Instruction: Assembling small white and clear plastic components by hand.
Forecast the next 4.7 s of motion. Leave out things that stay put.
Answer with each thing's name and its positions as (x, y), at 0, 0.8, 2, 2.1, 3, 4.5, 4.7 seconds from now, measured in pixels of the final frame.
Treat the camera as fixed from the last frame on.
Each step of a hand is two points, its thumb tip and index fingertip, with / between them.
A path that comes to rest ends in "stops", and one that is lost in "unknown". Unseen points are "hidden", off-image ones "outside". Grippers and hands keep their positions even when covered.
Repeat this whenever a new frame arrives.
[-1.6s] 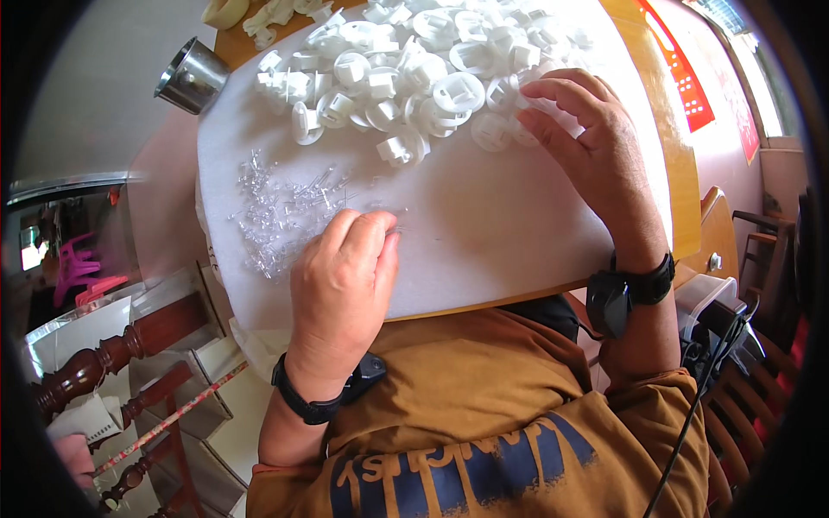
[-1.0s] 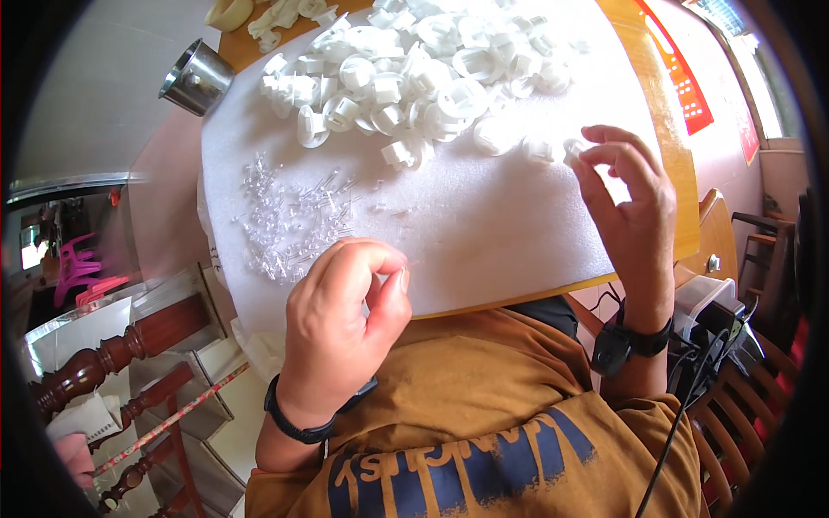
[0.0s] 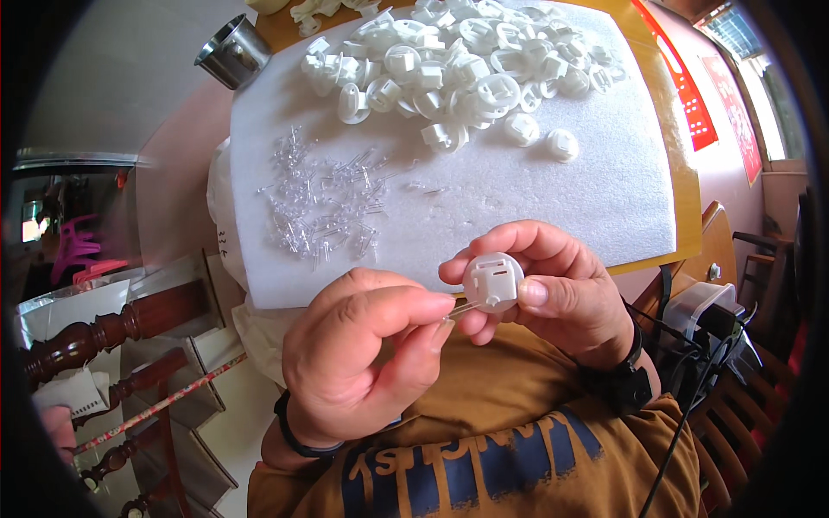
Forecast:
white round plastic base: (492, 282) (497, 290) (497, 282) (496, 281) (495, 273) stops
clear two-legged LED: (456, 312) (485, 309) (488, 306) (487, 305) (482, 300) (492, 297) (491, 294)
left hand: (432, 315)/(436, 304) (448, 314)/(466, 299) (444, 309)/(470, 303) (443, 308)/(469, 302) (443, 307)/(466, 298) (452, 306)/(476, 297) (452, 306)/(480, 295)
right hand: (531, 282)/(473, 240) (524, 256)/(449, 271) (521, 249)/(465, 270) (520, 247)/(465, 270) (513, 258)/(473, 260) (518, 267)/(490, 237) (516, 256)/(477, 247)

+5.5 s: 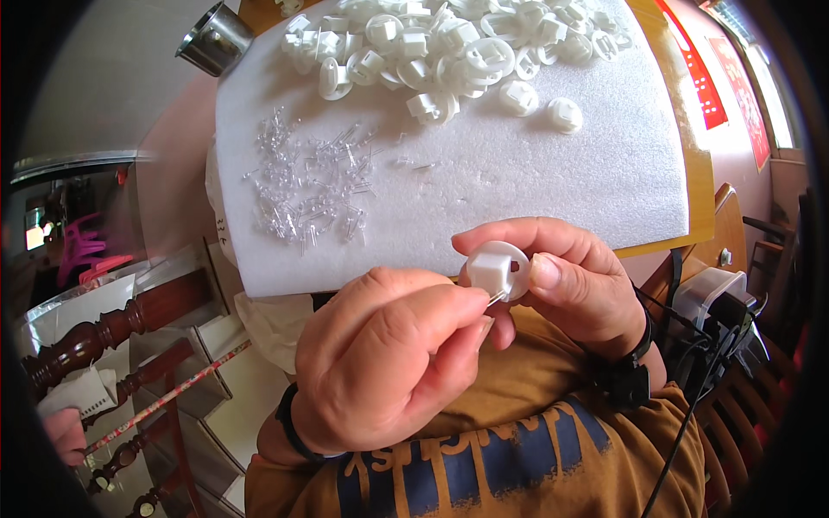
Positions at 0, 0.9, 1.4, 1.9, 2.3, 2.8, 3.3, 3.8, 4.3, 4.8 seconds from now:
white round plastic base: (497, 271) (505, 263) (504, 272) (503, 275) (502, 276) (501, 273) (498, 282) (553, 202) (701, 128) hidden
left hand: (453, 310)/(472, 295) (458, 301)/(471, 286) (452, 314)/(461, 302) (459, 308)/(476, 298) (460, 305)/(480, 293) (463, 304)/(476, 290) (457, 309)/(460, 302) (458, 299)/(455, 269) (387, 280)/(385, 271) (387, 277)/(381, 270)
right hand: (532, 261)/(460, 239) (543, 273)/(486, 221) (543, 245)/(461, 251) (544, 240)/(456, 258) (542, 248)/(458, 256) (529, 285)/(477, 240) (515, 316)/(476, 246) (562, 239)/(556, 175) (695, 116)/(703, 114) outside

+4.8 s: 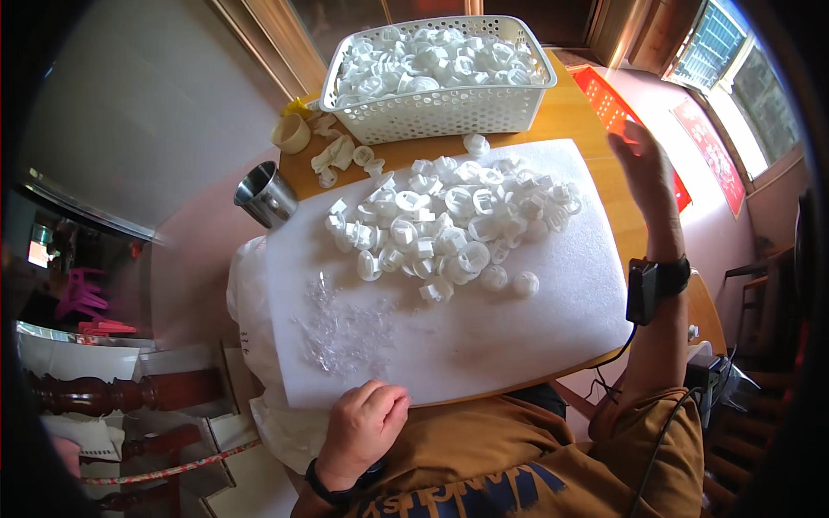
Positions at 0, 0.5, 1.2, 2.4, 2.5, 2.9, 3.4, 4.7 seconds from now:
white round plastic base: hidden hidden (559, 263) (511, 334) (511, 335) (488, 341) (449, 360) (432, 371)
clear two-legged LED: hidden hidden hidden hidden hidden (427, 363) (429, 396) (428, 386)
left hand: (404, 399)/(400, 395) (389, 399)/(385, 396) (393, 384)/(389, 375) (431, 343)/(439, 329) (431, 343)/(440, 328) (417, 367)/(412, 353) (418, 405)/(416, 388) (408, 393)/(410, 383)
right hand: (607, 135)/(627, 124) (480, 145)/(483, 135) (566, 256)/(555, 236) (521, 336)/(500, 313) (521, 338)/(500, 315) (512, 334)/(476, 312) (477, 355)/(430, 325) (447, 329)/(397, 378)

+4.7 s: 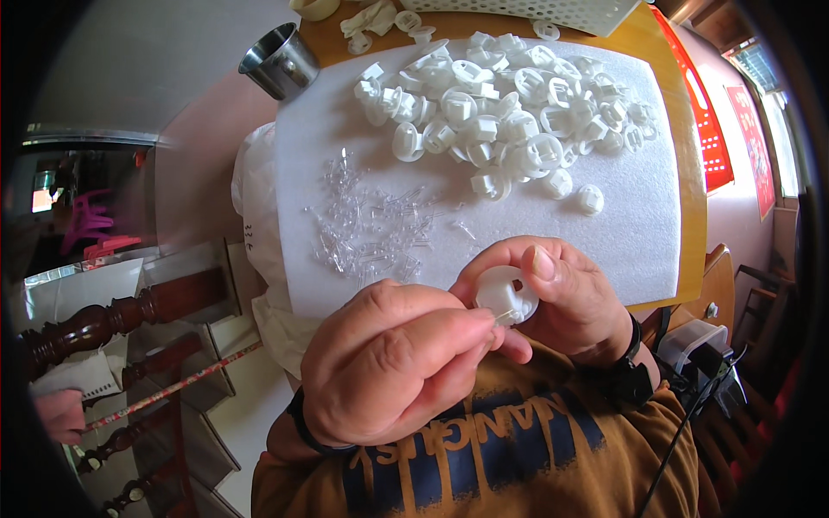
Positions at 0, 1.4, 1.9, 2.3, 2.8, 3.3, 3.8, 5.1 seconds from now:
white round plastic base: (505, 295) (505, 287) (501, 286) (495, 290) (494, 295) (652, 151) hidden hidden
white round plastic base: (547, 30) (547, 30) (547, 30) (547, 30) (547, 30) (547, 30) (547, 30) (572, 229)
clear two-legged LED: (500, 317) (497, 318) (485, 317) (483, 313) (470, 312) hidden hidden hidden
left hand: (464, 322)/(479, 313) (468, 334)/(490, 326) (466, 326)/(473, 301) (465, 318)/(470, 307) (465, 310)/(462, 295) (464, 302)/(463, 263) (437, 308)/(446, 286) (442, 233)/(458, 222)
right hand: (539, 238)/(450, 298) (524, 276)/(478, 262) (515, 288)/(479, 263) (502, 320)/(481, 269) (488, 343)/(483, 265) (649, 169)/(641, 112) (564, 41)/(567, 30) (595, 226)/(565, 203)

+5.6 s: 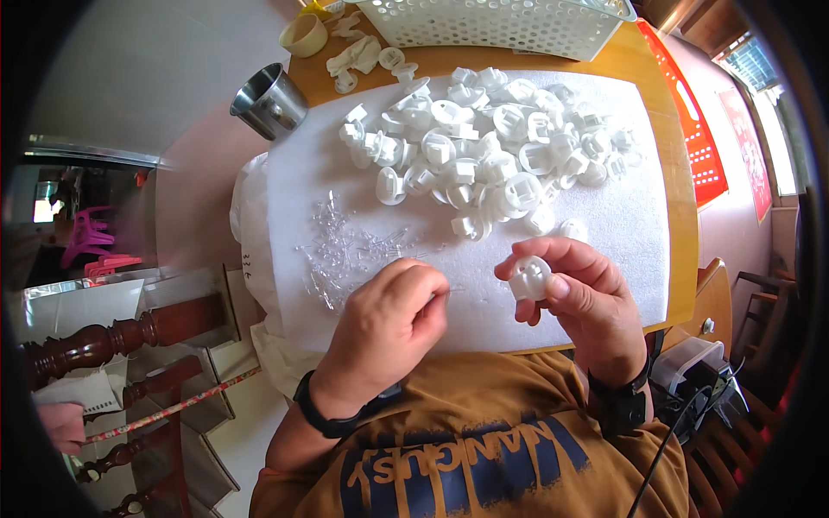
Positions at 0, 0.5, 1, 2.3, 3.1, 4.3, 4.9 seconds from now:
white round plastic base: (530, 278) (474, 305) (475, 313) (479, 309) (479, 317) (482, 307) (483, 316)
clear two-legged LED: (452, 289) (446, 345) (452, 342) (468, 337) (468, 340) (474, 327) (469, 329)
left hand: (429, 295)/(434, 287) (427, 355)/(429, 335) (437, 348)/(440, 334) (446, 345)/(451, 333) (449, 344)/(450, 329) (452, 338)/(457, 323) (451, 333)/(455, 323)
right hand: (555, 277)/(521, 244) (509, 297)/(457, 261) (512, 313)/(471, 275) (511, 326)/(506, 288) (513, 320)/(494, 288) (496, 336)/(497, 312) (496, 351)/(480, 304)

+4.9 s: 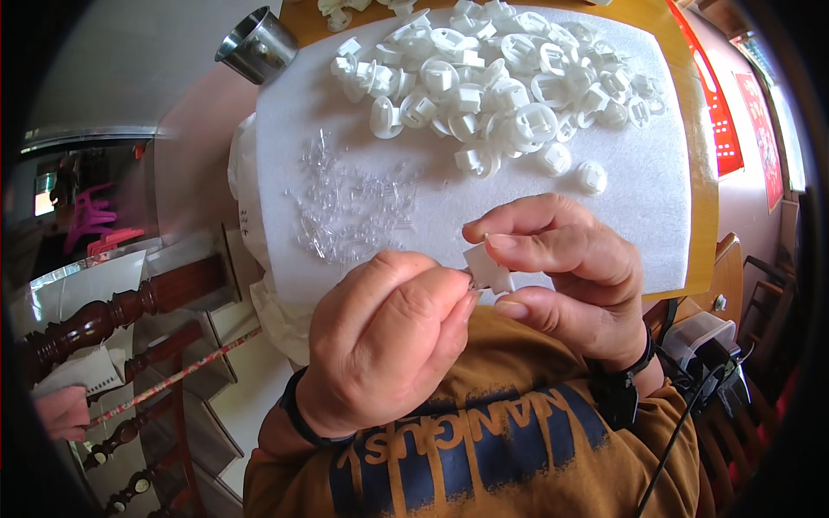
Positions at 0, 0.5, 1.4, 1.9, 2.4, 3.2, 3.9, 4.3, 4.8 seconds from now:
white round plastic base: (490, 268) (631, 147) hidden hidden hidden hidden hidden hidden hidden
white round plastic base: outside outside hidden hidden hidden hidden hidden (509, 227) (486, 250)
white round plastic base: (402, 8) (402, 8) hidden hidden (513, 211) (508, 198) (503, 186) stops
clear two-legged LED: hidden hidden hidden hidden hidden hidden (429, 239) (432, 285) (439, 291)
left hand: (453, 289)/(457, 277) (436, 281)/(436, 260) (408, 298)/(404, 289) (403, 299)/(398, 289) (381, 277)/(376, 270) (448, 188)/(439, 183) (418, 252)/(411, 243) (419, 295)/(415, 276) (417, 301)/(414, 284)
right hand: (505, 311)/(487, 254) (636, 177)/(638, 117) (397, 17)/(392, 16) (413, 11)/(401, 9) (522, 215)/(491, 198) (527, 239)/(506, 206) (507, 214)/(505, 200) (536, 235)/(534, 222) (524, 246)/(464, 205)

